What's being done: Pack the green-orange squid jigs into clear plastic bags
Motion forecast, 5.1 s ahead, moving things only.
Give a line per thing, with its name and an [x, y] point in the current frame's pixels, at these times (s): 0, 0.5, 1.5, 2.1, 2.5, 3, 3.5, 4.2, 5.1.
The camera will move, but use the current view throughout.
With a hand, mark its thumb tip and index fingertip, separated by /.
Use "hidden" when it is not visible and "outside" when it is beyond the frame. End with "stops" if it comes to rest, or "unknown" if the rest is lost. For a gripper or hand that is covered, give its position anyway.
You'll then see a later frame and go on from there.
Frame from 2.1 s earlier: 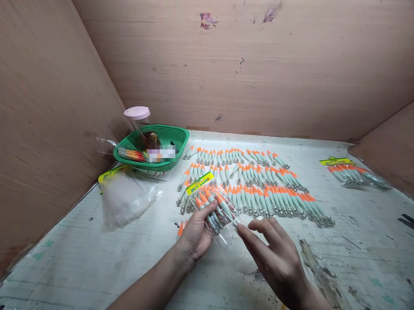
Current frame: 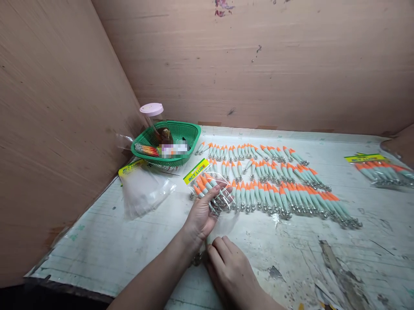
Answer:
clear plastic bag with yellow header: [210, 188] [216, 195] [227, 202] [229, 203] [230, 203] [232, 205] [244, 219] [250, 229] [224, 158]
green-orange squid jig: [210, 242] [253, 235] [245, 206] [244, 203] [246, 203] [247, 204] [257, 225] [260, 227] hidden
left hand: [221, 188]/[222, 184] [225, 193]/[229, 192] [237, 202]/[241, 201] [240, 204]/[242, 202] [242, 205]/[242, 203] [246, 205]/[245, 205] [259, 272]/[265, 241] [238, 252]/[243, 261] [220, 169]/[217, 164]
right hand: [212, 251]/[208, 260] [278, 263]/[270, 257] [270, 241]/[257, 234] [268, 232]/[257, 225] [265, 229]/[260, 224] [271, 235]/[264, 234] [278, 255]/[275, 257] [279, 255]/[267, 255] [233, 166]/[235, 165]

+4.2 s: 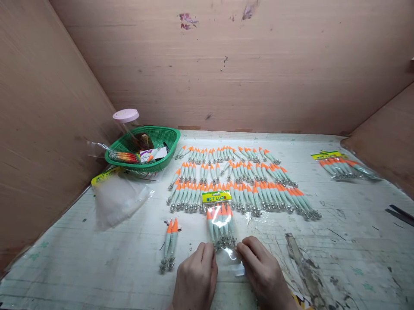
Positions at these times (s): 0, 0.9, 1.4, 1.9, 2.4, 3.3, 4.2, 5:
clear plastic bag with yellow header: [221, 229] [202, 163] stops
clear plastic bag with yellow header: hidden hidden [120, 196] [95, 198] [182, 185] [189, 194] [176, 192] [205, 191]
green-orange squid jig: [173, 243] [173, 243] [173, 243] [170, 238] [182, 229] [168, 196] [162, 196] [201, 200]
green-orange squid jig: [167, 245] [167, 245] [167, 245] [167, 245] [167, 245] hidden [185, 231] [213, 198]
left hand: [209, 253]/[213, 261] [195, 172]/[194, 167] [107, 196]/[99, 196] [93, 196]/[85, 192] [186, 190]/[184, 186] [189, 197]/[198, 188] [170, 181]/[176, 178] [209, 191]/[209, 180]
right hand: [245, 251]/[235, 253] [208, 169]/[211, 168] [206, 241]/[205, 249] [183, 265]/[174, 261] [216, 250]/[207, 248] [202, 222]/[188, 213] [189, 253]/[178, 244] [232, 217]/[226, 213]

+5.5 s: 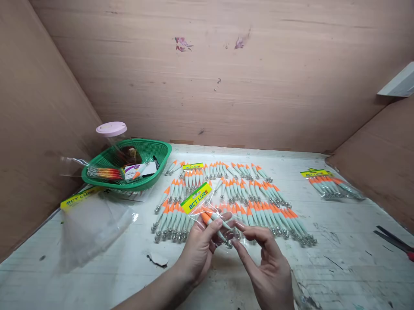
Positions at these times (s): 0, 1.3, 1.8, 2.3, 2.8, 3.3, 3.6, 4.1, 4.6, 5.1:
clear plastic bag with yellow header: [210, 215] [208, 219] [210, 219] [210, 219] [209, 221] [209, 223] [210, 223] [211, 225] stops
green-orange squid jig: [223, 223] [223, 234] [222, 229] [225, 224] [224, 223] [219, 230] [216, 229] [216, 230] [217, 229] [220, 230]
green-orange squid jig: hidden hidden hidden hidden hidden hidden hidden [301, 229] [311, 259] [231, 229]
left hand: [221, 219]/[220, 215] [218, 216]/[220, 212] [220, 218]/[225, 215] [221, 222]/[225, 216] [220, 221]/[223, 211] [219, 220]/[223, 210] [216, 217]/[220, 209] [217, 216]/[223, 213] [217, 215]/[226, 214] [219, 220]/[229, 220]
right hand: [239, 245]/[243, 236] [242, 251]/[233, 247] [238, 252]/[234, 247] [239, 243]/[237, 239] [238, 246]/[235, 240] [234, 245]/[227, 233] [265, 244]/[256, 232] [312, 242]/[306, 237] [344, 300]/[327, 277] [253, 267]/[241, 251]

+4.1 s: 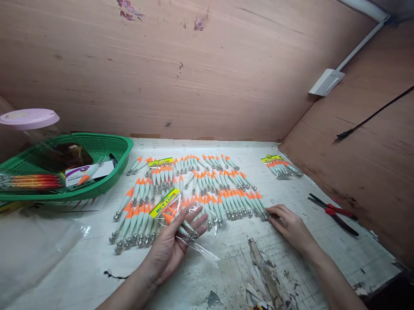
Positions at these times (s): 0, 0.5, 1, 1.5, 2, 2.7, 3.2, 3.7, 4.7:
green-orange squid jig: [261, 207] [266, 231] [200, 221] [195, 217] [196, 218] [190, 225] [193, 224] [192, 223] hidden
green-orange squid jig: hidden hidden hidden hidden hidden hidden [256, 206] [241, 210] [197, 222]
left hand: [187, 211]/[193, 207] [186, 210]/[196, 207] [189, 214]/[199, 212] [190, 217]/[196, 205] [191, 217]/[199, 206] [190, 217]/[193, 211] [191, 216]/[194, 209] [190, 217]/[195, 210] [194, 220]/[198, 210]
right hand: [269, 216]/[264, 213] [288, 257]/[278, 242] [221, 252]/[208, 240] [218, 238]/[209, 236] [216, 237]/[211, 230] [250, 233]/[242, 225] [266, 217]/[264, 216] unknown

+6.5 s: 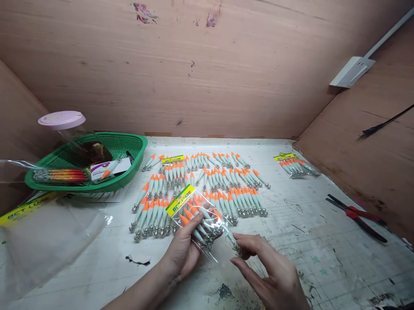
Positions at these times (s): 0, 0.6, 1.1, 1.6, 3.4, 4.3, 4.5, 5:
clear plastic bag with yellow header: [197, 219] [202, 220] [203, 222] [209, 226] [195, 165] stops
clear plastic bag with yellow header: hidden hidden hidden hidden [118, 202] [191, 203] [200, 209] [203, 208]
green-orange squid jig: [227, 232] [222, 227] [217, 229] [220, 226] hidden hidden hidden hidden
green-orange squid jig: hidden hidden hidden hidden [259, 203] [225, 223] [212, 231] [207, 223]
left hand: [203, 213]/[206, 205] [208, 216]/[213, 215] [209, 217]/[215, 214] [218, 225]/[224, 224] [115, 222]/[109, 201] [200, 205]/[197, 205] [206, 209]/[204, 211] [202, 208]/[210, 203]
right hand: [241, 255]/[236, 242] [252, 257]/[237, 251] [252, 271]/[234, 262] [249, 256]/[237, 255] [265, 215]/[261, 210] unknown

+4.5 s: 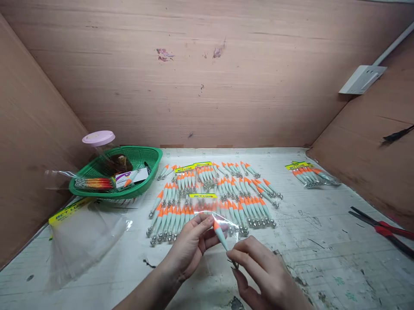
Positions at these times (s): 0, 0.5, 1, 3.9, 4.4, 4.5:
green-orange squid jig: [222, 238] [216, 230] [209, 229] [206, 230] [209, 231] [210, 231]
green-orange squid jig: hidden hidden hidden [223, 249] [217, 224] [216, 224]
left hand: [216, 217]/[214, 219] [212, 215]/[219, 211] [207, 213]/[217, 209] [210, 212]/[218, 213] [214, 216]/[222, 212] [214, 217]/[221, 212]
right hand: [244, 265]/[229, 260] [238, 263]/[226, 247] [233, 260]/[217, 244] [247, 280]/[228, 270] [237, 255]/[227, 248] [239, 253]/[233, 244]

